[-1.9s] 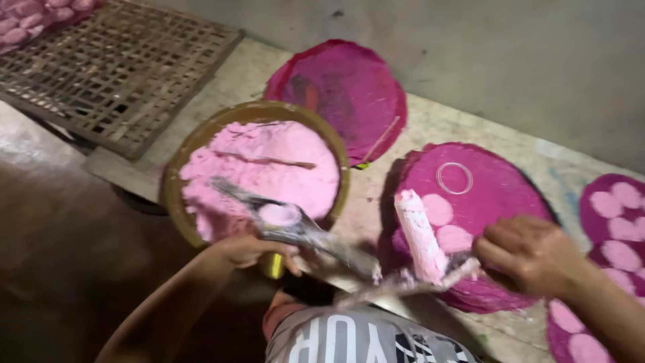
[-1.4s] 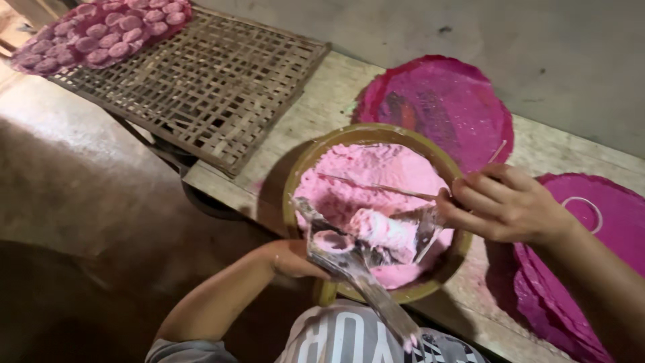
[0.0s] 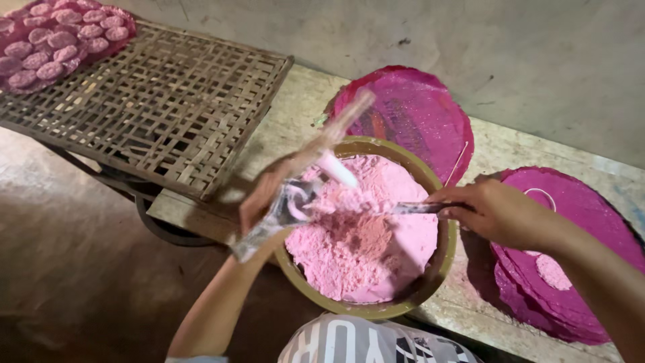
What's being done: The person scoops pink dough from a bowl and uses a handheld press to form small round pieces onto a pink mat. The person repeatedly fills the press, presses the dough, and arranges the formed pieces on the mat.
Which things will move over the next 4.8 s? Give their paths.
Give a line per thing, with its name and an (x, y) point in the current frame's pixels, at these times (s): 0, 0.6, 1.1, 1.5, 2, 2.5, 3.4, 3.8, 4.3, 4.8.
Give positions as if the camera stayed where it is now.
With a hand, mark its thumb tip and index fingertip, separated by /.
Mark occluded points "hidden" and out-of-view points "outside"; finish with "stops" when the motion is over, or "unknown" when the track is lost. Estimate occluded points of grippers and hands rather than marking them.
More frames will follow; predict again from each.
metal hand dough press: (297, 192) (318, 178) (299, 167) (282, 166) (287, 164) (291, 159) (312, 160) (315, 151) (350, 192) (340, 196)
long narrow spatula knife: (403, 208) (381, 178) (365, 199) (359, 220) (355, 210) (358, 219) (355, 215) (372, 201) (381, 212) (431, 229)
left hand: (308, 189)/(299, 173) (334, 196)/(327, 178) (315, 188)/(311, 182) (299, 186)/(296, 180) (303, 186)/(301, 180) (305, 187)/(303, 179) (324, 178)/(316, 148) (322, 179)/(321, 167) (344, 211)/(346, 172) (344, 217)/(343, 183)
right hand: (446, 217)/(432, 206) (438, 222)/(411, 183) (397, 228)/(383, 222) (394, 246)/(389, 259) (388, 249)/(380, 246) (389, 255)/(384, 268) (375, 251)/(370, 221) (383, 242)/(383, 219) (402, 229)/(402, 217) (418, 248)/(412, 230)

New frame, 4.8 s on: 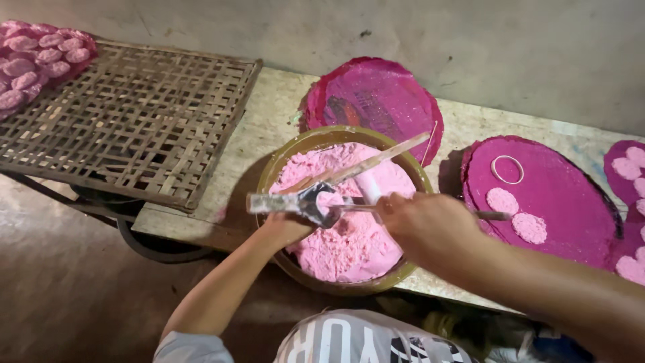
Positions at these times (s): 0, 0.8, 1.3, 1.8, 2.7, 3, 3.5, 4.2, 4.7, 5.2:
metal hand dough press: (324, 194) (286, 160) (302, 160) (317, 171) (314, 190) (306, 194) (280, 162) (313, 185) (262, 167) (513, 263)
long narrow spatula knife: (413, 210) (348, 216) (371, 203) (368, 201) (416, 204) (400, 213) (341, 218) (394, 220) (357, 211) (380, 211)
left hand: (330, 214)/(325, 182) (302, 171)/(293, 149) (304, 179)/(295, 145) (319, 178)/(290, 131) (322, 204)/(313, 162) (313, 206)/(312, 176) (297, 179)/(277, 149) (317, 199)/(304, 152) (274, 204)/(271, 190) (460, 251)/(471, 247)
right hand: (403, 228)/(396, 213) (383, 241)/(370, 220) (391, 225)/(379, 209) (399, 215)/(388, 199) (401, 211)/(377, 185) (376, 214)/(366, 196) (376, 238)/(358, 217) (383, 218)/(365, 193) (392, 228)/(383, 178) outside/(610, 190)

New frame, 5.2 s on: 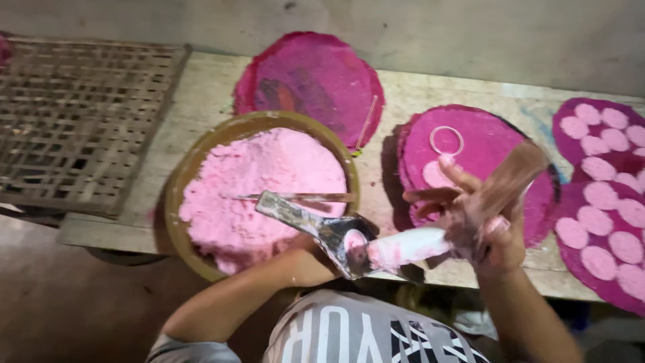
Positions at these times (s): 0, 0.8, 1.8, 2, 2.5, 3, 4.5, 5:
metal hand dough press: (388, 248) (551, 217) (621, 187) (624, 168) (594, 176) (552, 172) (515, 147) (512, 140)
thin white ring mold: (446, 141) (446, 141) (446, 141) (449, 180) (476, 184) (499, 165) stops
round magenta mat stack on dark tray: (477, 176) (477, 176) (487, 171) (492, 163) stops
left hand: (354, 236)/(371, 230) (553, 223)/(549, 206) (462, 199)/(433, 175) (481, 203)/(483, 176) (509, 203)/(508, 184) (502, 118)/(523, 92) (444, 112)/(457, 108) (444, 105)/(456, 104)
right hand: (492, 232)/(459, 168) (629, 268)/(550, 238) (606, 242)/(604, 215) (619, 226)/(610, 193) (603, 233)/(590, 204) (594, 185)/(575, 218) (551, 145)/(552, 180) (543, 144)/(536, 167)

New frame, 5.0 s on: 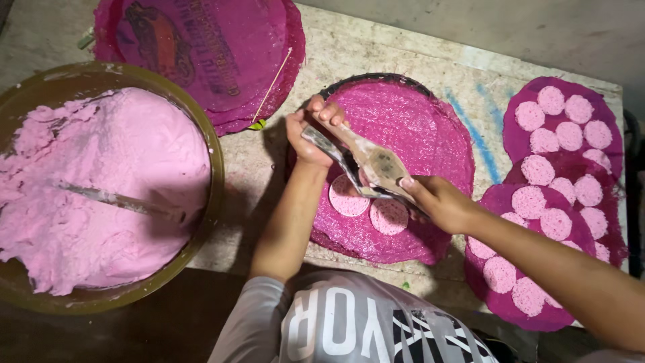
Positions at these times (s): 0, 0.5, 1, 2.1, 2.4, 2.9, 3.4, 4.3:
metal hand dough press: (373, 169) (443, 185) (485, 203) (334, 138) (345, 133) (340, 139) (344, 129) (478, 174)
thin white ring mold: (350, 196) (352, 197) (353, 176) (327, 154) stops
left hand: (299, 109)/(314, 111) (351, 224)/(351, 165) (351, 203)/(348, 147) (233, 79)/(260, 95) (258, 75)/(280, 93) (254, 70)/(277, 89) (257, 67)/(279, 84) (322, 178)/(334, 126)
right hand: (404, 181)/(402, 197) (478, 234)/(437, 199) (507, 256)/(452, 218) (364, 141)/(376, 174) (376, 134)/(388, 159) (373, 137)/(383, 171) (372, 134)/(378, 157) (493, 216)/(453, 202)

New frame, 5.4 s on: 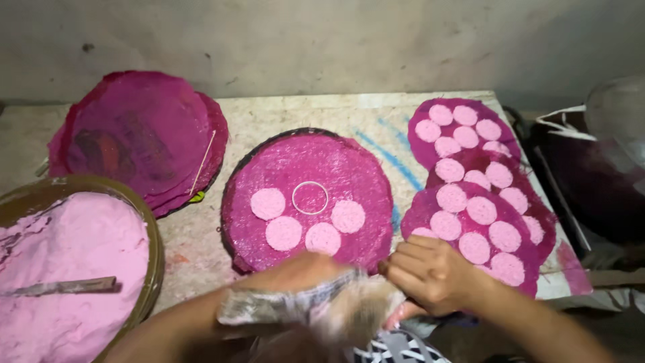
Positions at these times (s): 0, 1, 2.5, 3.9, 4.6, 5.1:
metal hand dough press: (328, 308) (110, 312) outside outside outside outside
long narrow spatula knife: (61, 288) (61, 288) (38, 268) (13, 287) outside (9, 254)
left hand: (353, 306)/(358, 295) (88, 362)/(94, 340) outside outside outside outside
right hand: (385, 326)/(385, 265) (148, 227)/(119, 224) (60, 269)/(43, 262) outside outside outside

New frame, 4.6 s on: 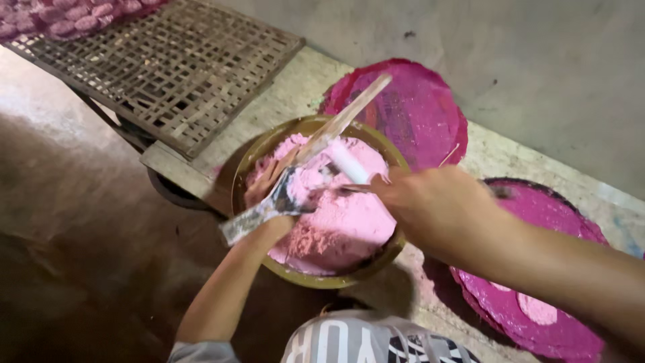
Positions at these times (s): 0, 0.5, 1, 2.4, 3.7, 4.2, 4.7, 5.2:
metal hand dough press: (294, 182) (288, 187) (284, 197) (245, 132) outside outside outside (630, 245)
long narrow spatula knife: (403, 190) (434, 190) (435, 213) (347, 214) (391, 224) stops
thin white ring mold: (536, 254) (536, 254) (536, 254) (536, 254) hidden (574, 275) (614, 261) (614, 261)
left hand: (315, 187)/(293, 148) (297, 193)/(295, 181) (305, 193)/(298, 157) (269, 149)/(264, 143) outside (572, 298)/(565, 289) (628, 213)/outside (554, 181)/(572, 181)
right hand: (399, 211)/(381, 193) (439, 212)/(409, 189) (431, 236)/(404, 201) (375, 239)/(362, 209) outside outside outside outside

